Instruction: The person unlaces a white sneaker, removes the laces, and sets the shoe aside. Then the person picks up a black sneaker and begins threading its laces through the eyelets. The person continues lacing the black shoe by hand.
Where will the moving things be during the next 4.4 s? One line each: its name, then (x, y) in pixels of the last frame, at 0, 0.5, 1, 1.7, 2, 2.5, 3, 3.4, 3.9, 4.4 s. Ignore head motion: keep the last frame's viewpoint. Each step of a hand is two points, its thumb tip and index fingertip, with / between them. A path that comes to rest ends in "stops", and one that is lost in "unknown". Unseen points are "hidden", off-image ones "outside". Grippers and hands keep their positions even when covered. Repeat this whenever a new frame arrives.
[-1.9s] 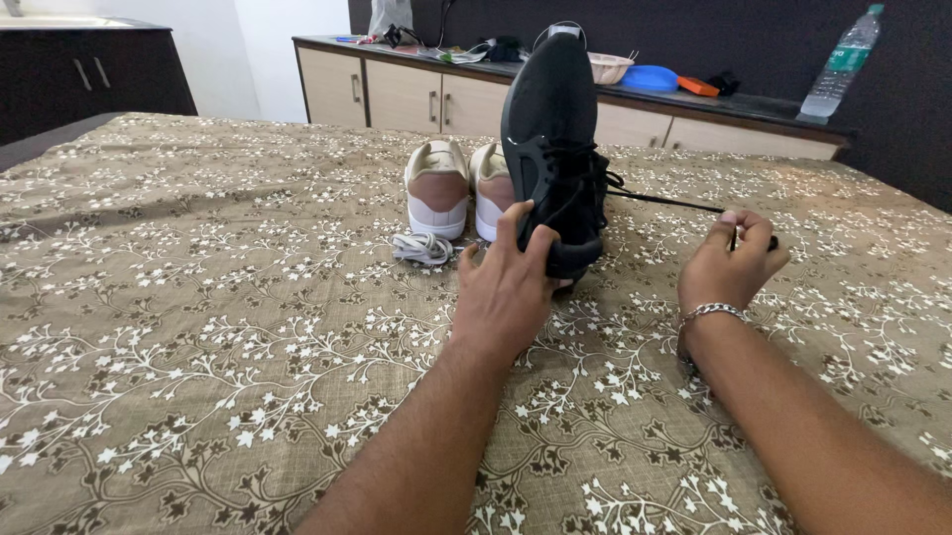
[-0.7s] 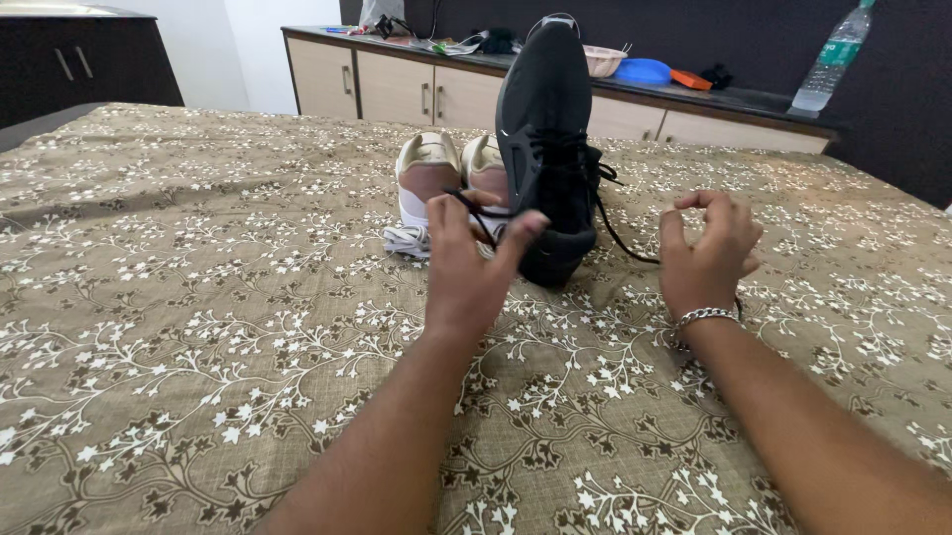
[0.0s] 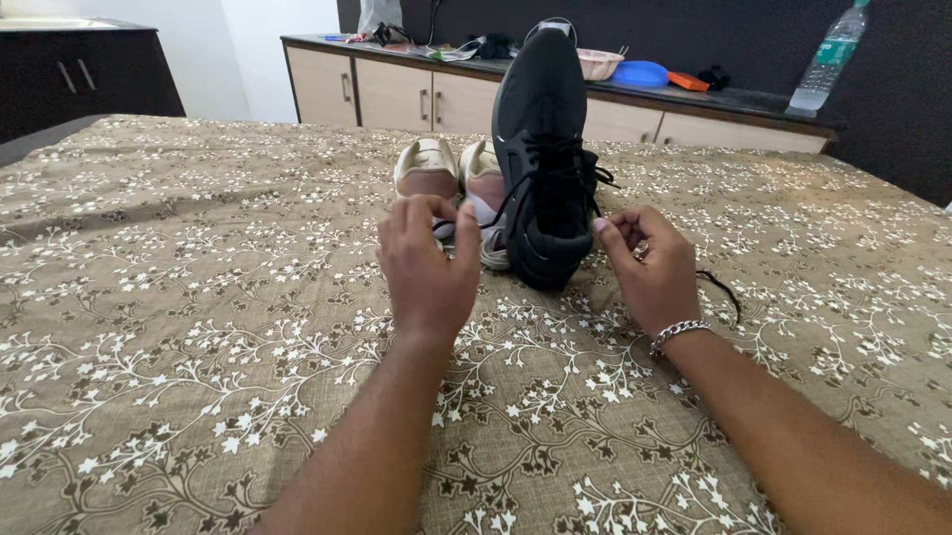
black sneaker: (541, 146) (541, 146) (541, 146) (541, 146) (541, 146) (541, 146) (543, 143) (552, 140) (548, 146) (542, 192)
black shoelace: (565, 175) (551, 165) (557, 163) (591, 116) (569, 154) (565, 155) (557, 159) (516, 220) stops
left hand: (467, 215)/(451, 223) (540, 187)/(542, 160) (546, 173)/(543, 162) (552, 128)/(544, 157) (377, 95)/(408, 154) (303, 166)/(309, 189) (554, 200)/(489, 240) (519, 213)/(514, 233) (421, 139)/(424, 157) (428, 155)/(418, 153)
right hand: (601, 224)/(608, 233) (568, 191)/(577, 176) (568, 168)/(576, 171) (653, 102)/(647, 115) (768, 149)/(750, 139) (762, 195)/(758, 206) (608, 221)/(606, 243) (571, 237)/(562, 254) (555, 266)/(586, 236) outside/(363, 504)

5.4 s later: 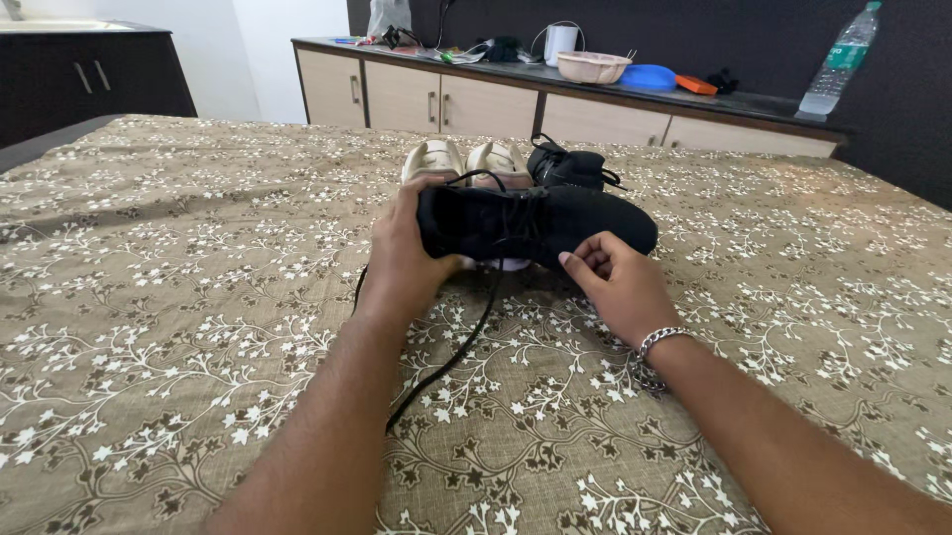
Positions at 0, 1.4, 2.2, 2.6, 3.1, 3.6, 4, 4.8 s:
black shoelace: (509, 226) (509, 226) (509, 226) (509, 226) (524, 227) (523, 232) (534, 229) (542, 224)
left hand: (474, 266)/(442, 182) (508, 241)/(489, 205) (473, 273)/(439, 197) (439, 257)/(411, 204) (520, 264)/(494, 235) (518, 266)/(515, 250) (511, 267)/(516, 240) (516, 263)/(519, 238)
right hand: (565, 259)/(582, 266) (550, 283)/(582, 242) (553, 264)/(576, 232) (554, 260)/(571, 244) (551, 253)/(556, 247) (533, 232)/(541, 240) (555, 223)/(546, 232) (554, 234)/(548, 227)

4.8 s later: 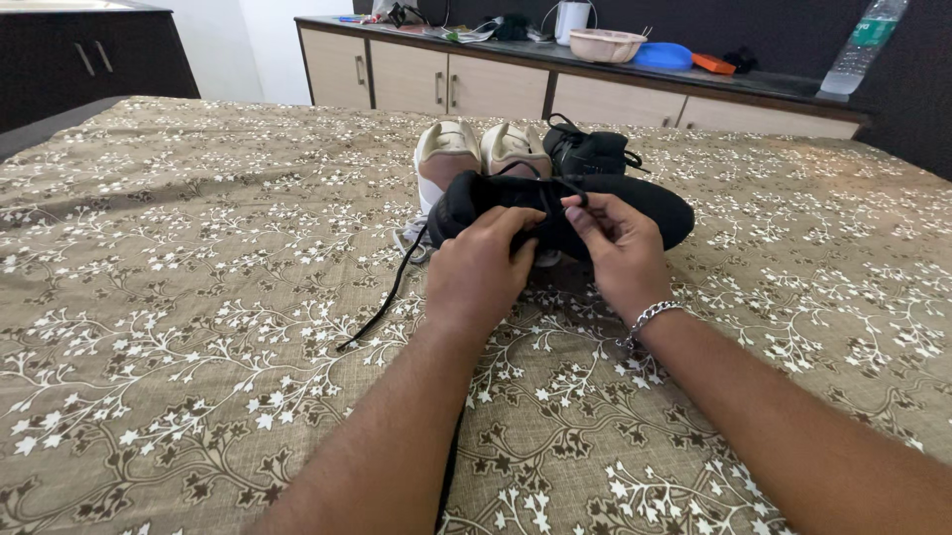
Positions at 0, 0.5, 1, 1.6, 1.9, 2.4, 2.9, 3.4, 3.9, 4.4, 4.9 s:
black shoelace: (565, 201) (565, 205) (567, 208) (573, 209) (550, 219) (576, 218) (567, 215) (586, 208) (577, 209) (568, 221) (569, 223)
left hand: (533, 243)/(537, 218) (520, 250)/(525, 233) (527, 250)/(531, 226) (525, 245)/(527, 231) (523, 246)/(525, 232) stops
right hand: (572, 214)/(566, 207) (564, 227)/(562, 218) (567, 226)/(561, 211) (592, 204)/(589, 200) (554, 239)/(556, 200) (560, 226)/(568, 224) (561, 228)/(553, 219) (587, 209)/(579, 208) (576, 211)/(567, 208) (561, 238)/(560, 229) (561, 242)/(553, 233)

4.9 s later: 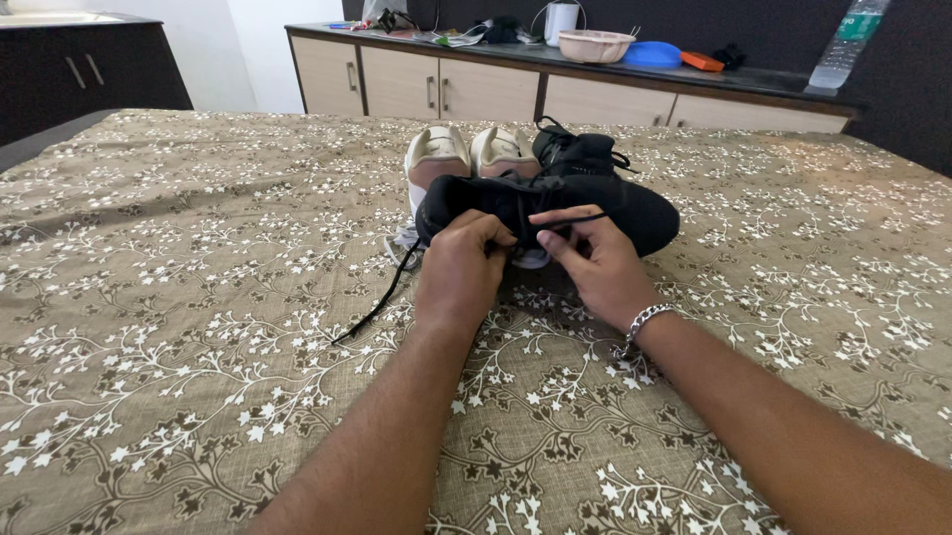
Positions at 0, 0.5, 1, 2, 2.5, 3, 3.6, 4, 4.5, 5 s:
black shoelace: (553, 224) (574, 207) (563, 223) (594, 194) (568, 229) (639, 189) (648, 199) (536, 216) (525, 200) (525, 200)
left hand: (504, 250)/(507, 240) (508, 249)/(504, 237) (503, 249)/(510, 239) (507, 251)/(509, 238) (508, 258)/(507, 241) (520, 255)/(508, 244) (513, 236)/(501, 234) (515, 238)/(505, 233) (506, 229)/(484, 198) (471, 246)/(439, 175)
right hand: (548, 244)/(540, 235) (577, 206)/(567, 204) (551, 231)/(541, 232) (614, 186)/(594, 191) (548, 231)/(541, 226) (659, 188)/(648, 184) (649, 181)/(637, 219) (545, 235)/(545, 220) (525, 241)/(516, 197) (514, 271)/(510, 223)

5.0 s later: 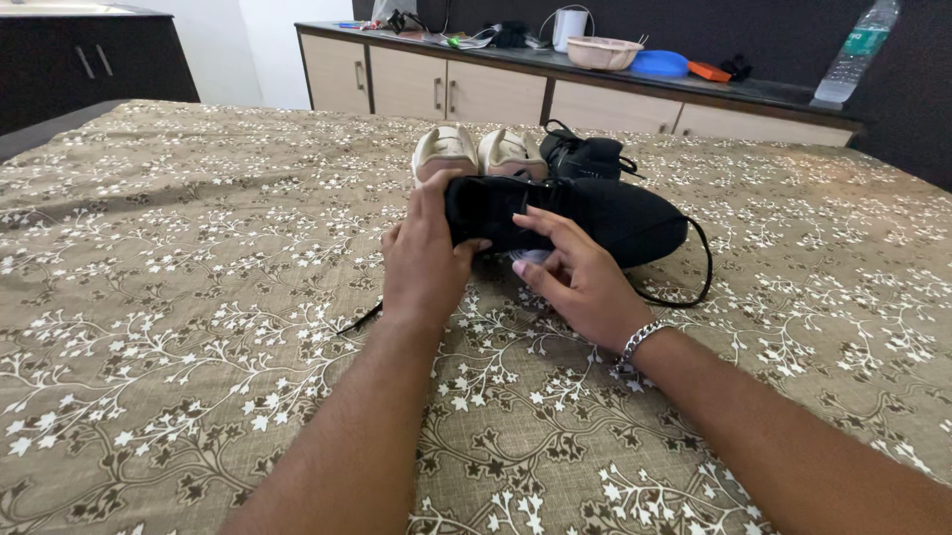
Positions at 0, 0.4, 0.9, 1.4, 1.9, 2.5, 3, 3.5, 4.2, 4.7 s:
black shoelace: (533, 202) (538, 213) (546, 211) (548, 211) (552, 229) (578, 226) (564, 221) (544, 217) (564, 217) (562, 222)
right hand: (522, 271)/(520, 223) (538, 247)/(550, 198) (553, 223)/(541, 208) (555, 222)/(545, 215) (566, 237)/(553, 236) (598, 216)/(594, 220) (564, 222)/(569, 229) (553, 238)/(543, 221) (560, 219)/(573, 215) (562, 227)/(570, 234)

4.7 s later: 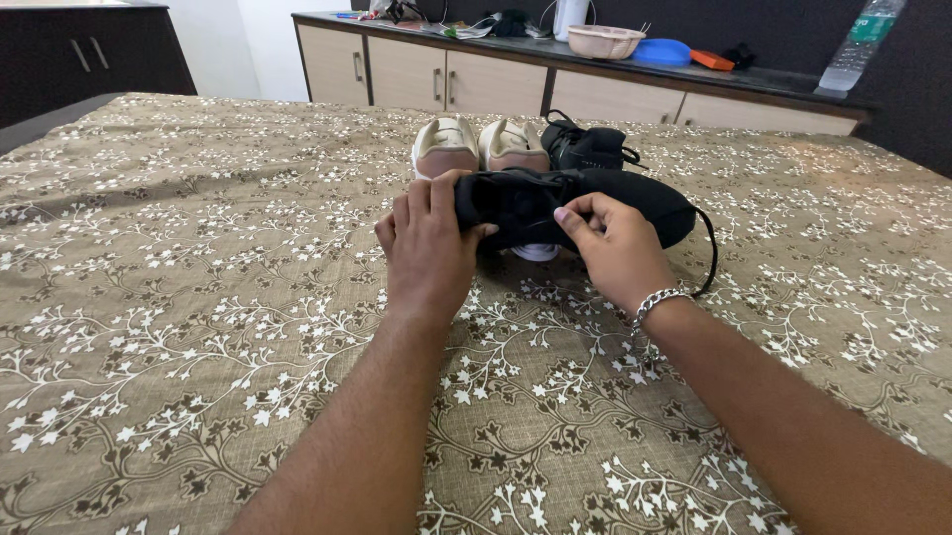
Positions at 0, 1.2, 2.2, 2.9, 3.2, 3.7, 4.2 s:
black shoelace: (562, 211) (601, 188) (586, 199) (566, 204) (613, 190) (565, 203) (584, 213)
right hand: (562, 217)/(570, 223) (655, 182)/(643, 196) (623, 196)/(615, 201) (567, 211)/(577, 199) (637, 187)/(632, 186) (566, 215)/(575, 198) (621, 212)/(606, 225)

